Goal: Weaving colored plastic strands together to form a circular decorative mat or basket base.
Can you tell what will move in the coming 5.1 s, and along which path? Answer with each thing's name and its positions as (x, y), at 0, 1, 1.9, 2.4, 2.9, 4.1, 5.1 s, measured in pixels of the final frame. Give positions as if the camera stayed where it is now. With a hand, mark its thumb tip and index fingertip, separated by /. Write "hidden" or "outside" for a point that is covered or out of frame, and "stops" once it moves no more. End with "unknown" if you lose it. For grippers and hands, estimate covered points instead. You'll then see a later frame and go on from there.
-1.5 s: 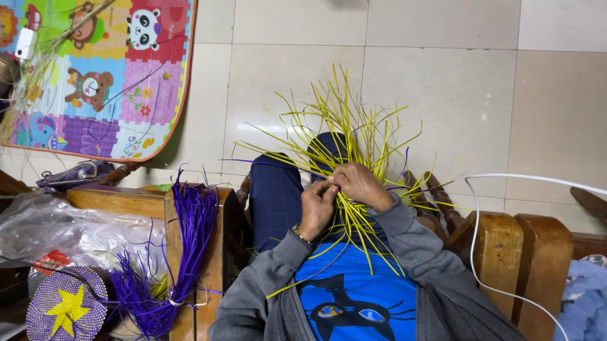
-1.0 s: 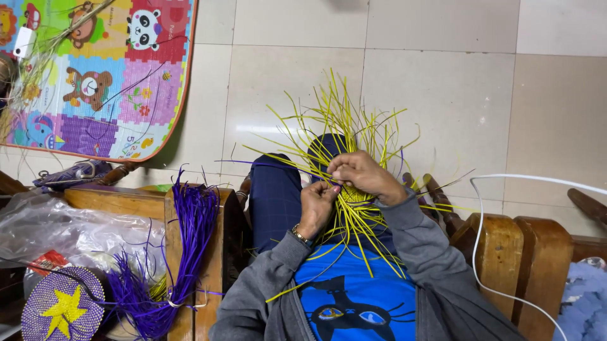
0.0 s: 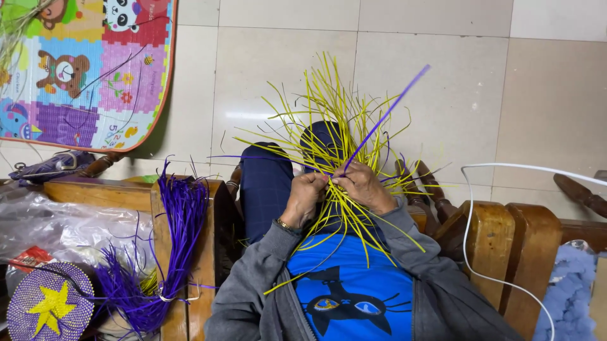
left hand: (327, 178)/(330, 180) (326, 177)/(327, 179) (324, 178)/(326, 181) (325, 179)/(326, 182) (323, 172)/(325, 183) (324, 181)/(327, 180) (300, 161)/(300, 155)
right hand: (332, 178)/(332, 177) (333, 179)/(332, 180) (332, 177)/(332, 181) (325, 172)/(318, 171) (332, 184)/(328, 175) (324, 175)/(318, 179) (323, 194)/(334, 191)

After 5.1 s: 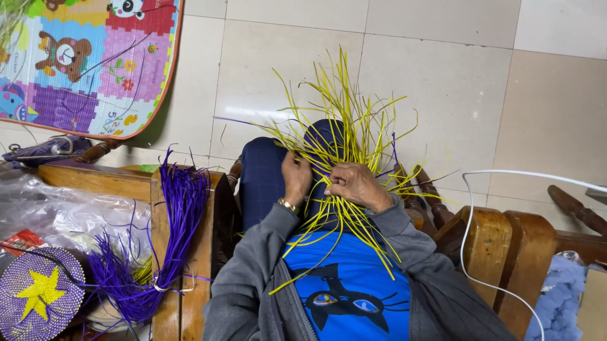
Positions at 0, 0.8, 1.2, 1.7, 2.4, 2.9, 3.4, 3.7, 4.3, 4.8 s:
yellow woven mat with loose strands: (349, 182) (352, 169) (349, 163) (349, 166) (352, 169) stops
single purple strand: hidden hidden hidden hidden (274, 227) (300, 163) (316, 153) (309, 183) (297, 178) (301, 184)
left hand: (303, 155)/(304, 149) (242, 206)/(239, 202) (195, 197)/(187, 197) (227, 214)/(234, 209) (258, 226)/(260, 223) (204, 227)/(206, 223) (282, 206)/(286, 203) (280, 209)/(284, 200) (217, 261)/(226, 255) (284, 205)/(287, 208)
right hand: (326, 188)/(338, 185) (321, 196)/(332, 186) (315, 186)/(323, 176) (296, 205)/(293, 193) (291, 227)/(297, 232) (434, 98)/(426, 104) (300, 195)/(290, 190) (316, 180)/(309, 183) (397, 98)/(383, 96) (302, 193)/(289, 183)

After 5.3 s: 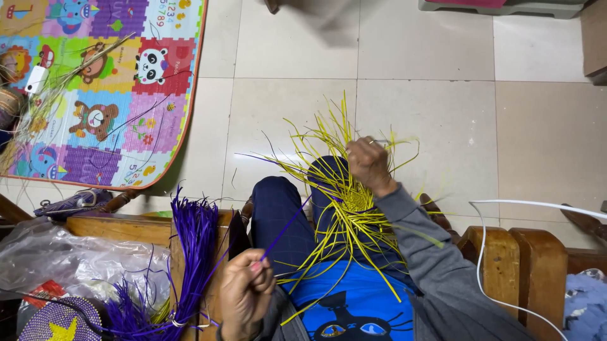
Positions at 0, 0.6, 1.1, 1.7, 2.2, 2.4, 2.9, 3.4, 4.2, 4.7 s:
yellow woven mat with loose strands: (355, 198) (355, 198) (355, 198) (355, 198) (355, 198) (354, 208) (353, 210) (344, 209) stops
single purple strand: (305, 203) (285, 71) (237, 151) (276, 206) (346, 195) (334, 196) (338, 199) (327, 199) (327, 202) (327, 204)
left hand: (260, 264)/(268, 265) (292, 212)/(290, 211) (308, 199)/(311, 202) (224, 239)/(234, 238) (323, 199)/(324, 198) (325, 206)/(324, 205) (333, 205)/(334, 203) (323, 202)/(326, 200) (322, 204)/(323, 206) (318, 204)/(321, 213)
right hand: (356, 149)/(350, 154) (370, 148)/(364, 153) (316, 191)/(315, 196) (345, 171)/(340, 177) (371, 167)/(372, 161) (342, 192)/(338, 185) (340, 203)/(330, 194) (323, 199)/(320, 199) (321, 198)/(319, 195) (331, 215)/(328, 216)

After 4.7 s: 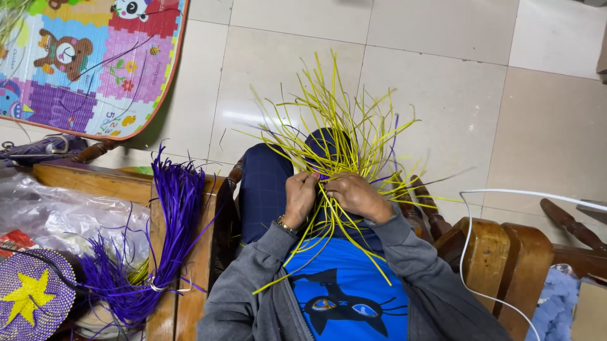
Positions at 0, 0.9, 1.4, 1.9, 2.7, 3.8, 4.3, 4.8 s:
single purple strand: (324, 177) (329, 182) (332, 185) (354, 172) (379, 137) (384, 144) stops
left hand: (314, 176)/(316, 186) (314, 173)/(315, 177) (318, 176)/(319, 185) (326, 170)/(325, 178) (319, 167)/(317, 168) (323, 173)/(323, 174) (325, 179)/(325, 179) (325, 178)/(327, 178)
right hand: (328, 190)/(325, 190) (320, 189)/(313, 186) (336, 180)/(335, 182) (385, 146)/(401, 130) (331, 177)/(329, 172) (333, 176)/(335, 178) stops

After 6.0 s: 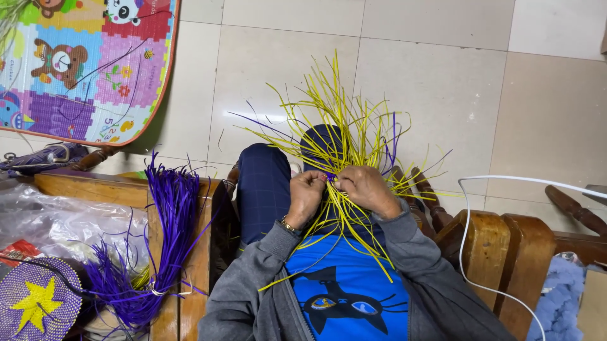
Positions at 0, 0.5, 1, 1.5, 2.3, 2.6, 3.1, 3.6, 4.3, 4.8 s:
yellow woven mat with loose strands: (344, 185) (346, 185) (346, 186) (343, 184) (341, 185) (341, 186) (342, 187) (343, 186) (342, 181) (340, 168)
single purple strand: (393, 147) (384, 151) (383, 154) hidden hidden hidden hidden hidden hidden hidden
left hand: (323, 177)/(326, 175) (327, 178)/(329, 177) (328, 180)/(332, 177) (320, 176)/(324, 176) (319, 179)/(325, 179) (319, 178)/(324, 180) (323, 177)/(326, 181) (323, 176)/(323, 174) (299, 161)/(299, 163) (283, 208)/(278, 200)
right hand: (339, 178)/(336, 181) (326, 168)/(324, 174) (325, 173)/(319, 166) (327, 171)/(341, 140) (325, 176)/(315, 177) (324, 177)/(319, 180) (325, 189)/(329, 190) (330, 187)/(330, 190) (323, 192)/(325, 192) (329, 195)/(326, 189)

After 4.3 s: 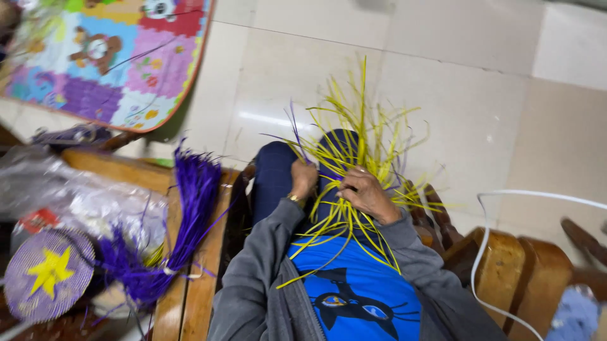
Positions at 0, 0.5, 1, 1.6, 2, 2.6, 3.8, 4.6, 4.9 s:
yellow woven mat with loose strands: (355, 186) (355, 172) (357, 177) stops
tied bundle of purple strands: (188, 237) (188, 237) (185, 237) (200, 248) (201, 250) (185, 253) (188, 258) stops
single purple strand: hidden hidden hidden hidden hidden (357, 157) (309, 200) (313, 51) (404, 93)
left hand: (315, 161)/(315, 163) (298, 201)/(294, 193) (220, 197)/(199, 187) (239, 218)/(237, 217) (244, 223)/(245, 224) (215, 222)/(193, 210) (301, 214)/(305, 224) (229, 202)/(223, 201) (317, 173)/(321, 174)
right hand: (338, 191)/(340, 191) (343, 195)/(341, 189) (332, 202)/(331, 191) (264, 224)/(255, 211) (255, 228)/(257, 223) (473, 121)/(479, 122) (321, 196)/(310, 194) (397, 120)/(389, 116) (358, 142)/(359, 134)

